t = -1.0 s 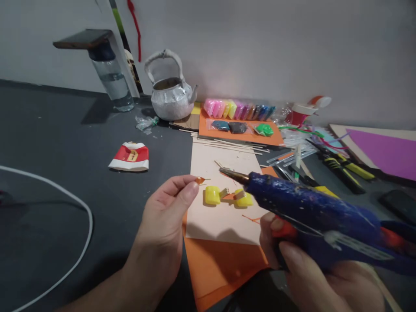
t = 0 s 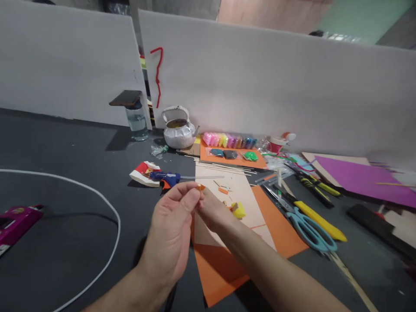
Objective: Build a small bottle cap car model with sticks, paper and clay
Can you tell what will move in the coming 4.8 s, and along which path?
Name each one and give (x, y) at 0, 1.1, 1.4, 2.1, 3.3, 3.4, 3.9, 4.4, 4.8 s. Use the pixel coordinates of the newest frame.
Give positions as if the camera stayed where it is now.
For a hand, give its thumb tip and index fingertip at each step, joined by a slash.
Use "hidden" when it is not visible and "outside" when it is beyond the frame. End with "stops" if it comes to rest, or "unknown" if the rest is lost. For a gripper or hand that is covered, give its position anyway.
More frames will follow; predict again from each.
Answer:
blue hot glue gun: (167, 179) (190, 189) stops
short wooden stick with orange paper strip: (202, 187) (241, 228) (242, 229) (241, 230) (249, 233) stops
left hand: (202, 186)/(201, 187) (241, 227)/(239, 230) (241, 229)/(240, 232) (243, 232)/(239, 235) (246, 230)/(251, 237) (248, 236)/(254, 248) (248, 239)/(249, 249) (246, 234)/(246, 244) (242, 228)/(246, 245)
right hand: (182, 186)/(182, 195) (238, 229)/(241, 224) (239, 229)/(241, 225) (241, 231)/(241, 227) (250, 230)/(252, 229) (249, 232)/(251, 231) (251, 230)/(249, 225) (251, 226)/(242, 223) (246, 232)/(248, 230)

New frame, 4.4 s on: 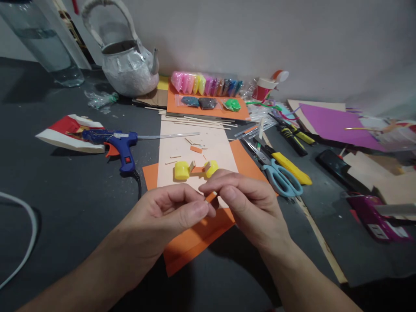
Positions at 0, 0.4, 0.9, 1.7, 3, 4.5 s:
short wooden stick with orange paper strip: (211, 198) (211, 199) (210, 199) (197, 183) (186, 173) (193, 185)
left hand: (210, 200)/(209, 214) (205, 193)/(210, 214) (209, 197)/(205, 209) (201, 186)/(195, 191) (187, 175)/(185, 181) (193, 185)/(200, 184)
right hand: (217, 191)/(202, 189) (210, 199)/(210, 197) (220, 190)/(203, 185) (224, 183)/(221, 189) (228, 192)/(222, 198) (213, 207)/(204, 206)

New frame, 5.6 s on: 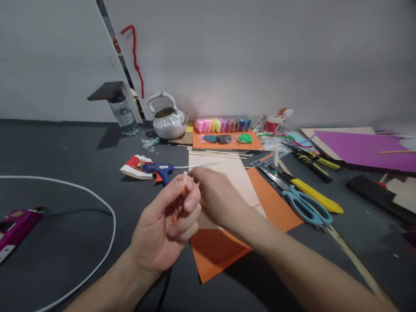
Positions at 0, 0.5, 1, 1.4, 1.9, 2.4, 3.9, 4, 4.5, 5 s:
blue hot glue gun: (161, 171) (188, 156) (219, 139) (275, 181) (283, 201) (278, 206) (279, 210) (279, 211) (281, 208) (284, 210)
short wooden stick with orange paper strip: (185, 180) (194, 183) (213, 191) (207, 190) stops
small orange paper strip: (176, 215) (180, 219) (188, 217) (193, 215) (197, 213) (197, 214) hidden hidden hidden hidden
left hand: (192, 182)/(191, 194) (198, 185)/(194, 195) (214, 192)/(209, 199) (211, 190)/(208, 196) (211, 191)/(208, 200) (210, 192)/(209, 200) (211, 192)/(207, 200) (211, 192)/(206, 199) (211, 193)/(208, 199) (210, 191)/(215, 202)

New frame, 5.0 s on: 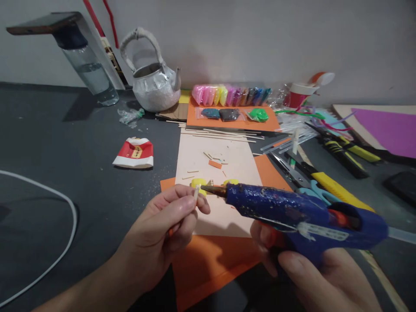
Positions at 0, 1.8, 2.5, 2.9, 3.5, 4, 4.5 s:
blue hot glue gun: (312, 224) (144, 146) stops
short wooden stick with orange paper strip: (196, 192) (90, 164) (183, 207) (209, 217) (221, 228) stops
small orange paper strip: hidden hidden (180, 248) (200, 241) (237, 227) (236, 228) (233, 230)
left hand: (198, 195)/(205, 212) (99, 154)/(96, 172) (186, 200)/(197, 213) (211, 215)/(212, 229) (221, 231)/(219, 234) (219, 228)/(220, 235) (217, 230)/(224, 238)
right hand: (272, 243)/(257, 240) (139, 137)/(144, 152) (184, 254)/(176, 254) (240, 216)/(240, 217) (234, 221)/(235, 223) (236, 225)/(236, 227) (232, 223)/(233, 229)

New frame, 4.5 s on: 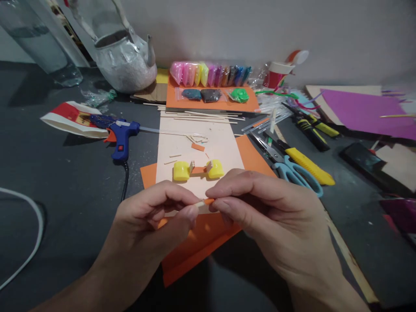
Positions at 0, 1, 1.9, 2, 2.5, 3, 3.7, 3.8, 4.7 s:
short wooden stick with orange paper strip: (200, 205) (200, 200) (198, 198) (199, 200) (198, 198) (197, 199) (195, 193) stops
small orange paper strip: (209, 201) (213, 193) (210, 195) (211, 197) (209, 197) (208, 196) (207, 192) stops
left hand: (196, 206)/(202, 211) (189, 203)/(192, 202) (182, 202)/(191, 204) (185, 201)/(189, 201) (191, 197)/(199, 202) (187, 199)/(197, 205) (191, 191)/(189, 205) stops
right hand: (208, 196)/(208, 200) (213, 185)/(212, 189) (206, 198)/(207, 185) (207, 197)/(208, 196) (209, 195)/(208, 199) (206, 194)/(208, 201) (213, 191)/(209, 194) (214, 193)/(206, 198) (213, 191)/(208, 194)

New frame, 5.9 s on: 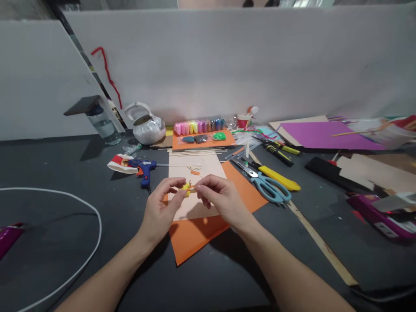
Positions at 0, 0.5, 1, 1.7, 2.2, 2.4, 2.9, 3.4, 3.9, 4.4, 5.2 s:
short wooden stick with orange paper strip: (191, 189) (256, 147) hidden hidden (214, 217) (211, 211) (188, 194) (186, 194) (187, 197) (186, 198) (185, 200)
small orange paper strip: (195, 189) (262, 150) hidden hidden hidden hidden (192, 191) (190, 192) (193, 194) (192, 195) (188, 197)
yellow and orange car model body: (193, 188) (193, 188) (193, 188) (194, 189) (196, 206) stops
left hand: (184, 188)/(185, 182) (182, 186)/(180, 174) (107, 147)/(109, 142) (184, 192)/(188, 185) (182, 193)/(197, 187) (179, 185)/(185, 180) (185, 195)/(185, 198) (183, 196)/(185, 196) (183, 200)/(186, 198) (184, 199)/(187, 198) (184, 208)/(184, 199)
right hand: (194, 185)/(198, 192) (265, 149)/(264, 154) (411, 123)/outside (215, 198)/(217, 202) (214, 216)/(216, 221) (217, 204)/(218, 210) (192, 188)/(197, 196) (190, 188)/(193, 196) (194, 193)/(193, 195) (193, 192)/(193, 197) (189, 197)/(189, 202)

